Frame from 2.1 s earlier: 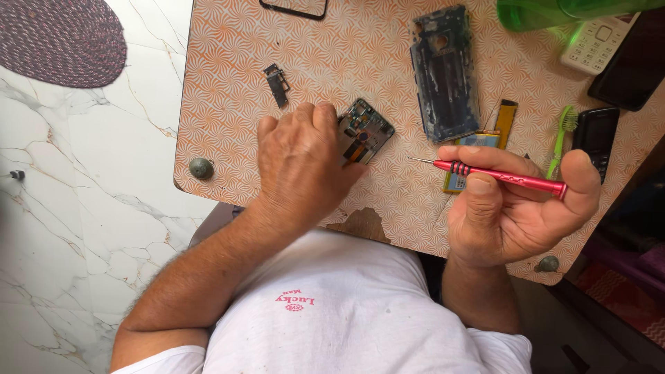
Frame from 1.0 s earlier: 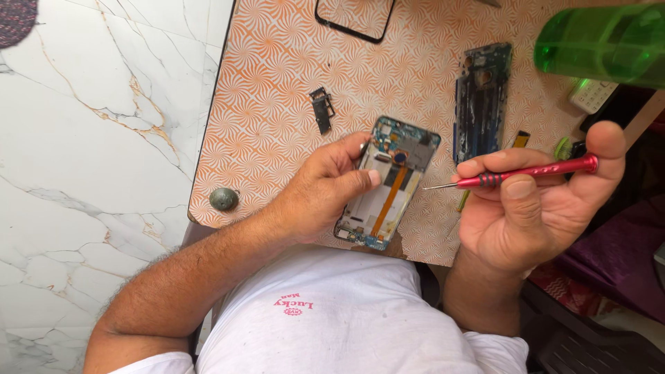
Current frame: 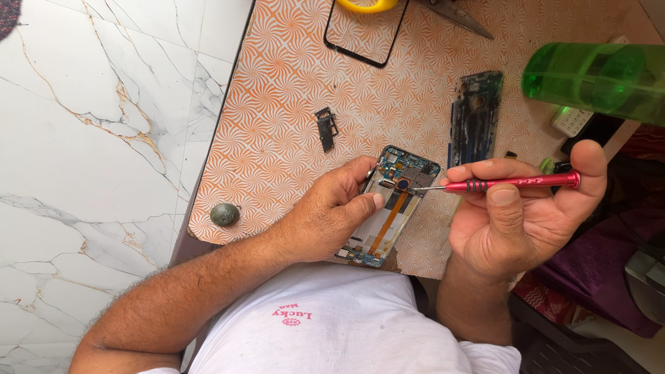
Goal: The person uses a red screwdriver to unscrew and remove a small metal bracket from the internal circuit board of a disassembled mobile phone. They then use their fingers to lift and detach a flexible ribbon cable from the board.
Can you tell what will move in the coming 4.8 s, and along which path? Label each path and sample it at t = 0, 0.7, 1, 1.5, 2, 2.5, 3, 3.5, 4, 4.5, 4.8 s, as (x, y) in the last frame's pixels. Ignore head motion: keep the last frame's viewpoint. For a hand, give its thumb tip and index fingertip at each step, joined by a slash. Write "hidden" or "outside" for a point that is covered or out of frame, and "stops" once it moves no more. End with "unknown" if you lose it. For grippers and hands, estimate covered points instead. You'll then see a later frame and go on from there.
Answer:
red precision screwdriver: (501, 184) (489, 190) (481, 200) (467, 212) (461, 207) (456, 201) stops
left hand: (381, 201)/(400, 176) (384, 189)/(405, 180) (389, 183)/(402, 169) (385, 181)/(390, 191) (388, 183)/(388, 187) (388, 184)/(388, 188) (386, 184)/(390, 184) (386, 184)/(386, 188) stops
right hand: (504, 184)/(580, 150) (494, 189)/(575, 161) (473, 204)/(569, 190) (455, 215)/(550, 214) (449, 211)/(539, 205) (443, 204)/(530, 196) (442, 202)/(530, 195) (442, 204)/(528, 196) (439, 203)/(522, 197) (440, 205)/(529, 195) (440, 204)/(533, 192)

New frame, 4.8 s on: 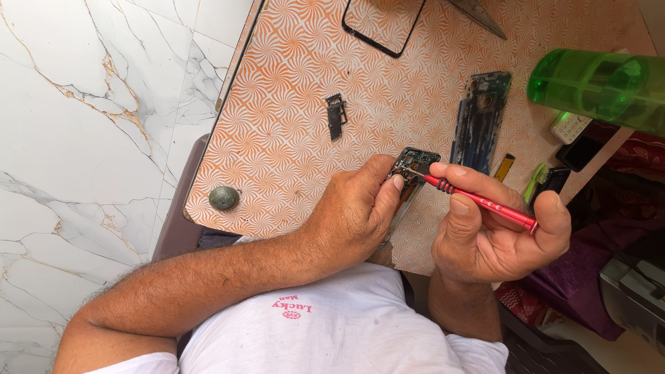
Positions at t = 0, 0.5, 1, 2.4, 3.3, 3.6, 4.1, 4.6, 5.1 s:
red precision screwdriver: (473, 197) (472, 196) (500, 191) (479, 164) (480, 158) (482, 195) (480, 203) (476, 199) (468, 193)
opened smartphone with exposed circuit board: (404, 195) (404, 195) (406, 206) (412, 206) (409, 204) (405, 198) (403, 192) (402, 190) (398, 194)
left hand: (401, 179)/(398, 182) (400, 178)/(397, 183) (401, 185)/(395, 171) (405, 188)/(409, 180) (400, 191)/(402, 143) (398, 190)/(397, 137) (393, 178)/(375, 121) (392, 174)/(395, 141) (390, 173)/(391, 145)
right hand: (459, 202)/(555, 194) (460, 200)/(558, 193) (508, 195)/(573, 167) (494, 161)/(523, 126) (497, 158)/(529, 129) (484, 195)/(554, 181) (469, 205)/(561, 208) (466, 201)/(564, 205) (458, 197)/(549, 196)

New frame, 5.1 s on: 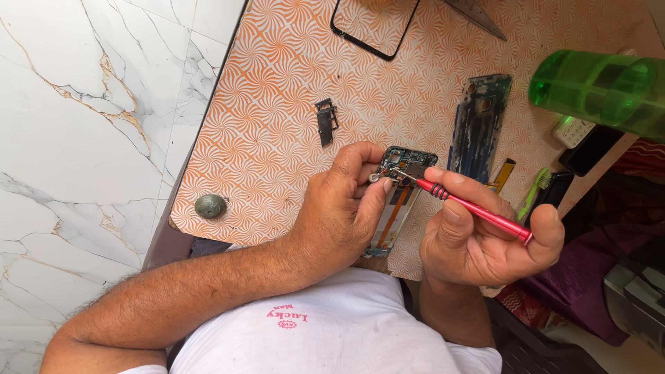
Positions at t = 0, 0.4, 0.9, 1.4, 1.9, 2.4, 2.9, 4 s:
red precision screwdriver: (465, 204) (460, 201) (457, 200) (452, 204) (450, 202) (447, 208) (443, 209) (455, 201)
left hand: (386, 182)/(388, 153) (387, 186)/(384, 150) (385, 185)/(381, 147) (387, 184)/(382, 148) (387, 185)/(386, 154) (384, 186)/(385, 153) (383, 185)/(386, 153) (397, 189)/(394, 169)
right hand: (455, 208)/(549, 209) (451, 205)/(540, 206) (450, 202)/(537, 204) (442, 202)/(528, 208) (440, 204)/(519, 210) (439, 208)/(522, 217) (451, 218)/(533, 219) (442, 193)/(487, 189)

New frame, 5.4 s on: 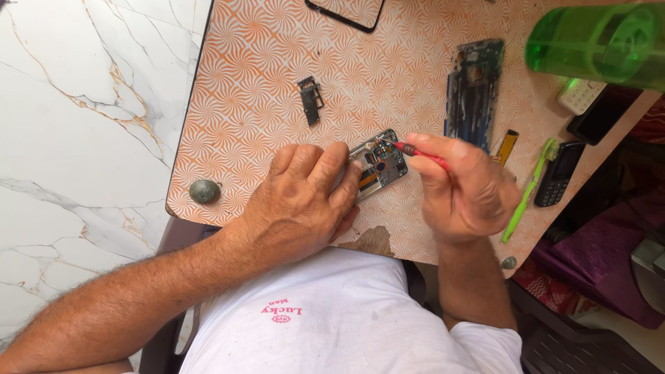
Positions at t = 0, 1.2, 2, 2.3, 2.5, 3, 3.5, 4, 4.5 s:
red precision screwdriver: (424, 156) (426, 161) (428, 164) (437, 162) (441, 148) (511, 212) (504, 179) (440, 163) (468, 170)
opened smartphone with exposed circuit board: (361, 175) (361, 175) (361, 175) (361, 175) (361, 175) (370, 167) (384, 174) (384, 174) (402, 176)
left hand: (351, 211)/(356, 163) (351, 211)/(356, 163) (351, 212)/(355, 163) (353, 210)/(356, 162) (352, 212)/(360, 162) (362, 205)/(370, 162) (372, 220)/(372, 164) (340, 236)/(356, 194) (350, 224)/(385, 174)
right hand: (412, 150)/(428, 137) (414, 162)/(453, 139) (409, 163)/(442, 145) (417, 157)/(459, 138) (429, 151)/(482, 124) (500, 210)/(570, 203) (488, 175)/(552, 163) (421, 169)/(436, 137) (423, 170)/(442, 134)

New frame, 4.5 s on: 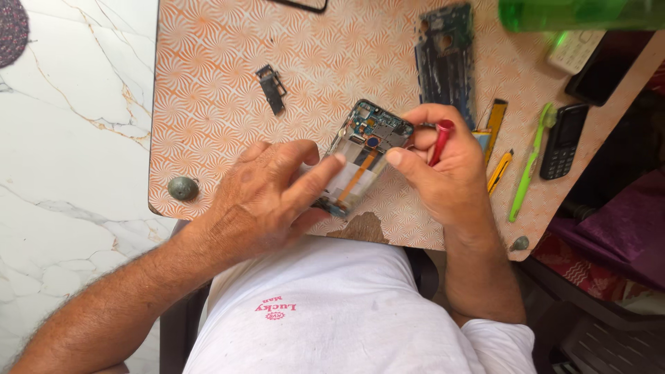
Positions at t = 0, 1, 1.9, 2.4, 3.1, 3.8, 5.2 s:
red precision screwdriver: (439, 145) (457, 151) (469, 161) (468, 154) (494, 152) (447, 150) (475, 188)
opened smartphone with exposed circuit board: (361, 159) (357, 178) (339, 165) (359, 142) stops
left hand: (321, 215)/(340, 158) (329, 188)/(339, 135) (321, 174)/(292, 158) (311, 180)/(309, 169) (360, 186)/(359, 174) (411, 185)/(409, 175) (385, 180)/(391, 177)
right hand: (392, 152)/(407, 112) (432, 160)/(422, 134) (464, 158)/(502, 153) (461, 152)/(497, 146) (509, 155)/(522, 142) (479, 149)/(470, 134) (490, 201)/(544, 178)

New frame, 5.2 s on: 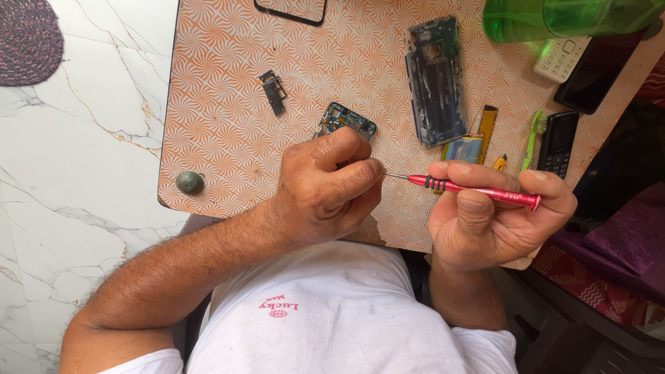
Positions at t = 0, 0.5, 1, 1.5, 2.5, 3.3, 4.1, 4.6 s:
red precision screwdriver: (464, 188) (458, 187) (453, 180) (396, 190) (408, 199) (417, 196) stops
left hand: (376, 178)/(381, 173) (375, 182)/(375, 177) (338, 179)/(321, 154) (325, 201)/(327, 161) (332, 202)/(325, 175) (346, 209)/(338, 197) (338, 194)/(334, 179) (338, 199)/(335, 185)
right hand: (477, 199)/(532, 178) (469, 193)/(518, 173) (458, 185)/(509, 169) (390, 196)/(429, 182) (411, 209)/(458, 188) (426, 199)/(464, 179) (423, 204)/(473, 185) (421, 201)/(472, 181)

